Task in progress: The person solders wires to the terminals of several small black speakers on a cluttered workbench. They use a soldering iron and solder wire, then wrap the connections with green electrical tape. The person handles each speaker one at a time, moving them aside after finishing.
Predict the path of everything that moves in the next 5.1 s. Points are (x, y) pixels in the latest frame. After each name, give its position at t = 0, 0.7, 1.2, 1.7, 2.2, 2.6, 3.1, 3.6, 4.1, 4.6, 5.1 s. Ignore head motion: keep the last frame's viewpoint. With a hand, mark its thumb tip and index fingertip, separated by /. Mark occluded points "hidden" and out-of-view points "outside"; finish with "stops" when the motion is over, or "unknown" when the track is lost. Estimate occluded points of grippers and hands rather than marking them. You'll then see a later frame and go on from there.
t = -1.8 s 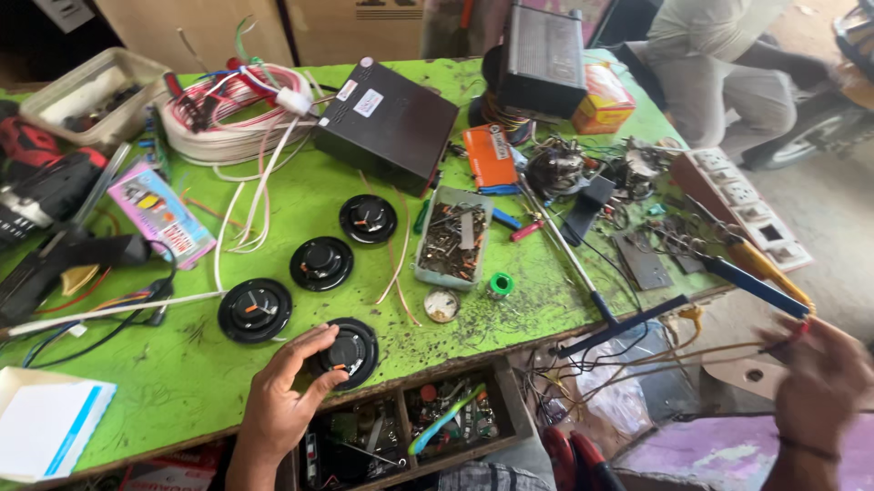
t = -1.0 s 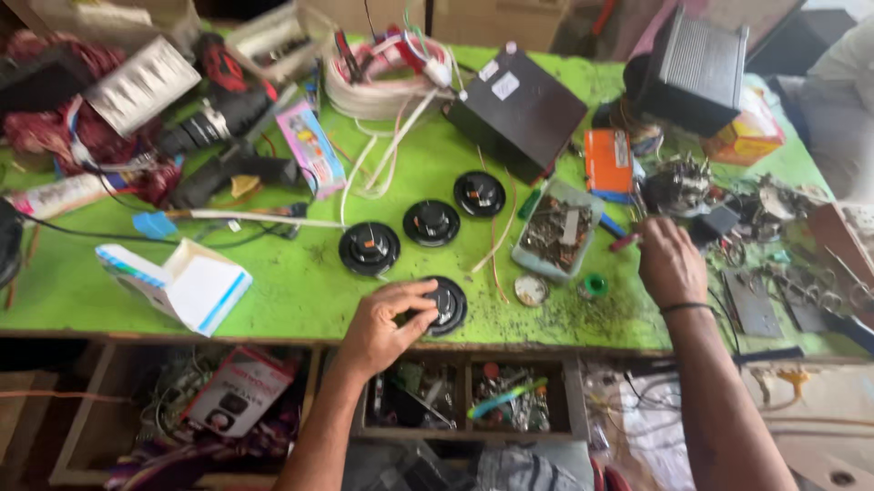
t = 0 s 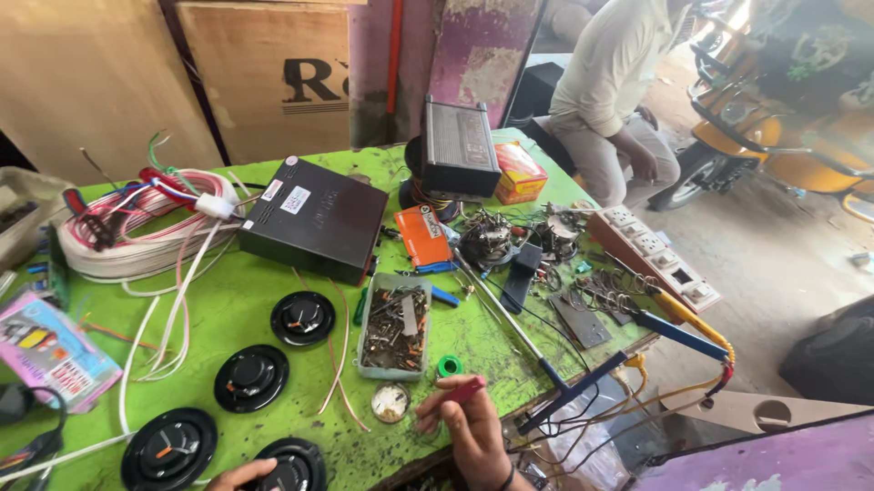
small pink-handled screwdriver: (457, 394) (455, 397) (449, 396) (456, 409) (434, 419) (429, 422) (432, 418) stops
left hand: (308, 465)/(298, 425) (305, 482)/(299, 467) (296, 483)/(285, 484) outside outside outside outside outside outside outside outside
right hand: (449, 409)/(443, 392) (439, 405)/(431, 400) (434, 400)/(427, 393) (436, 416)/(435, 402) (423, 417)/(421, 405) (418, 418)/(418, 407) (418, 417)/(418, 407) (419, 414)/(420, 405) (418, 415)/(419, 405) (418, 415)/(419, 407) (411, 418)/(415, 409)

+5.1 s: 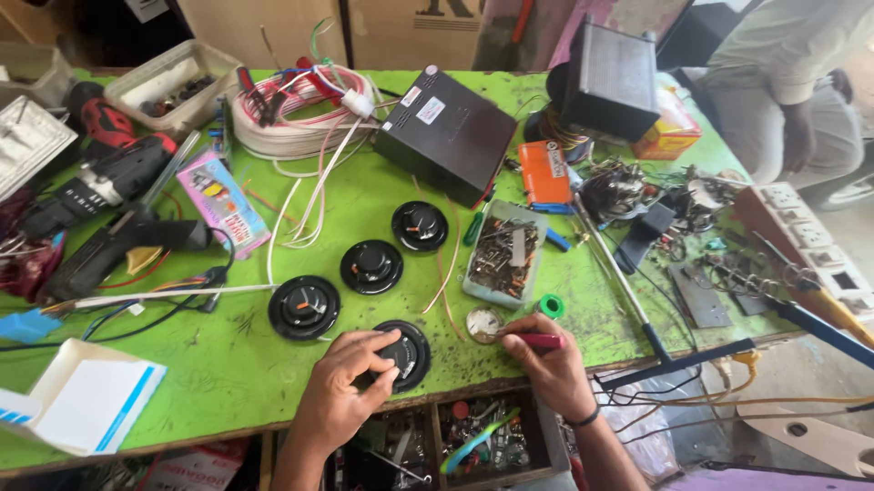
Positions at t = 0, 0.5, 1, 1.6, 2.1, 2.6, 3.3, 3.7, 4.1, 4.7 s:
small pink-handled screwdriver: (534, 340) (531, 339) (527, 338) (538, 336) (538, 334) (566, 349) (479, 393) stops
right hand: (505, 340)/(508, 334) (504, 338)/(507, 334) (507, 338)/(507, 336) (510, 335)/(508, 330) (510, 335)/(508, 331) (525, 347)/(520, 340) (448, 401)/(446, 383) stops

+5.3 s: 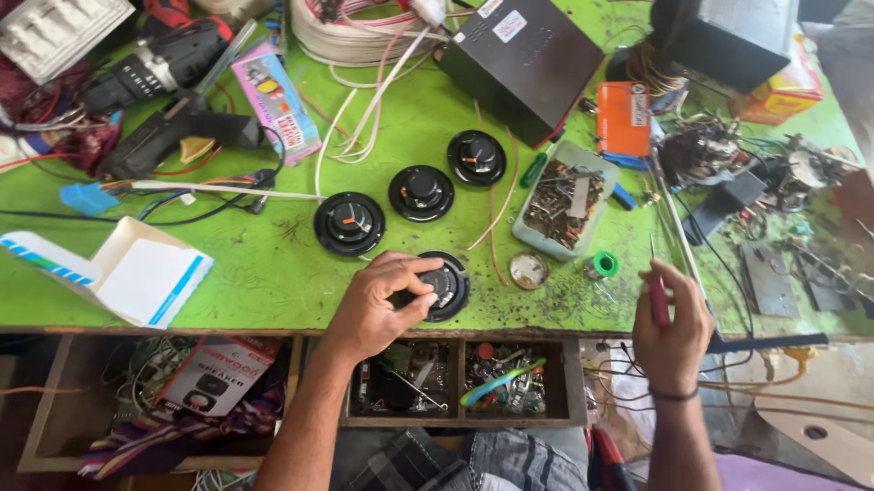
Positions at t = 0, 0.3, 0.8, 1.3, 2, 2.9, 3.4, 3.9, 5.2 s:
small pink-handled screwdriver: (657, 291) (633, 264) stops
blue-handled soldering iron: outside outside outside (670, 396) (824, 445) (753, 174) (758, 345) (600, 355) (735, 376)
black mobile phone: (720, 209) (720, 209) (720, 209) (720, 209) (720, 209) (733, 232) (663, 292) hidden hidden
right hand: (647, 282)/(656, 259) (755, 359)/(765, 351) outside (702, 411)/(688, 387) (830, 439)/(835, 423) (728, 246)/(713, 223) (681, 333)/(691, 339) (533, 368)/(526, 357) (761, 384)/(755, 379)

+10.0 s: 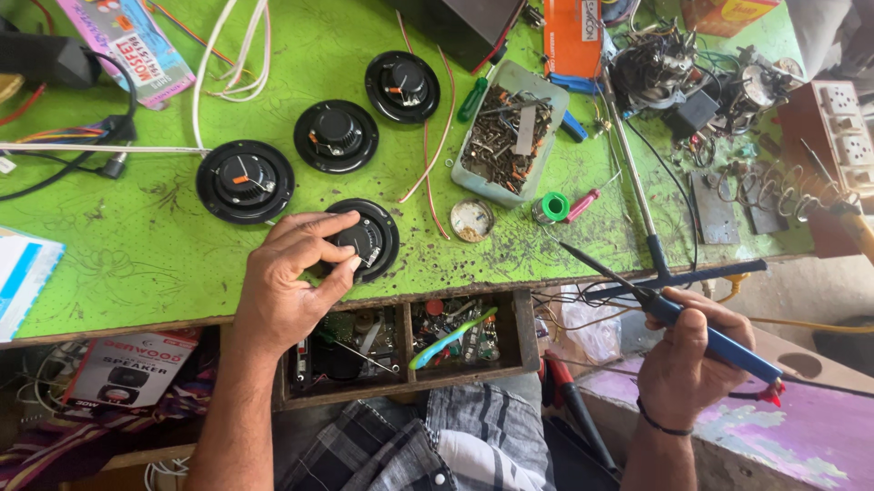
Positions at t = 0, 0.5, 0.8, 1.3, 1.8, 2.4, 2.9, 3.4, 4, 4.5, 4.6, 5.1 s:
blue-handled soldering iron: (673, 312) (678, 315) (673, 310) (672, 311) (671, 312) (668, 310) (642, 333) (498, 338) (495, 329) (501, 331) stops
right hand: (696, 316)/(692, 309) (701, 319)/(694, 312) (696, 314)/(691, 309) (695, 316)/(691, 309) (695, 311)/(688, 305) (692, 312)/(687, 306) (662, 355)/(664, 334) (495, 348)/(507, 329) (496, 339)/(507, 321) stops

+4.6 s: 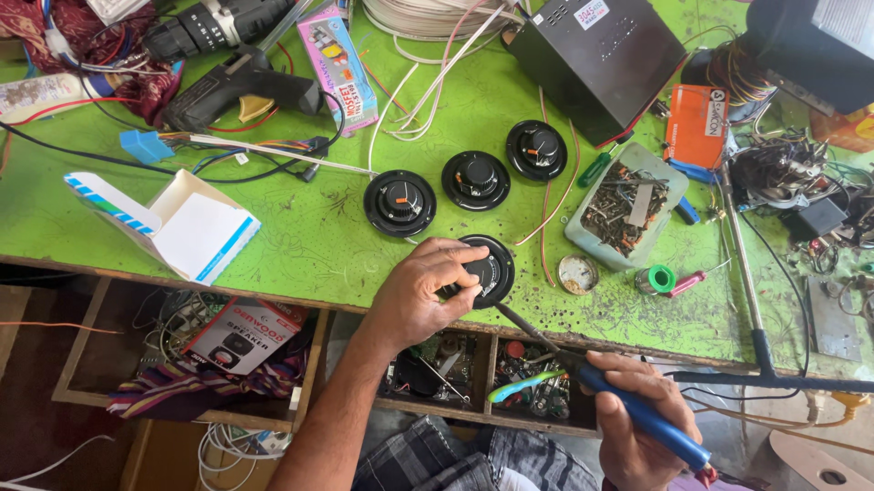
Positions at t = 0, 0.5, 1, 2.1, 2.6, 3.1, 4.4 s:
blue-handled soldering iron: (602, 383) (600, 381) (596, 381) (595, 383) (596, 371) (602, 384) (618, 339)
right hand: (601, 392)/(611, 375) (600, 388)/(610, 373) (593, 388)/(603, 377) (588, 387)/(600, 373) (588, 385)/(597, 366) (595, 398)/(608, 377) (668, 337)/(643, 335)

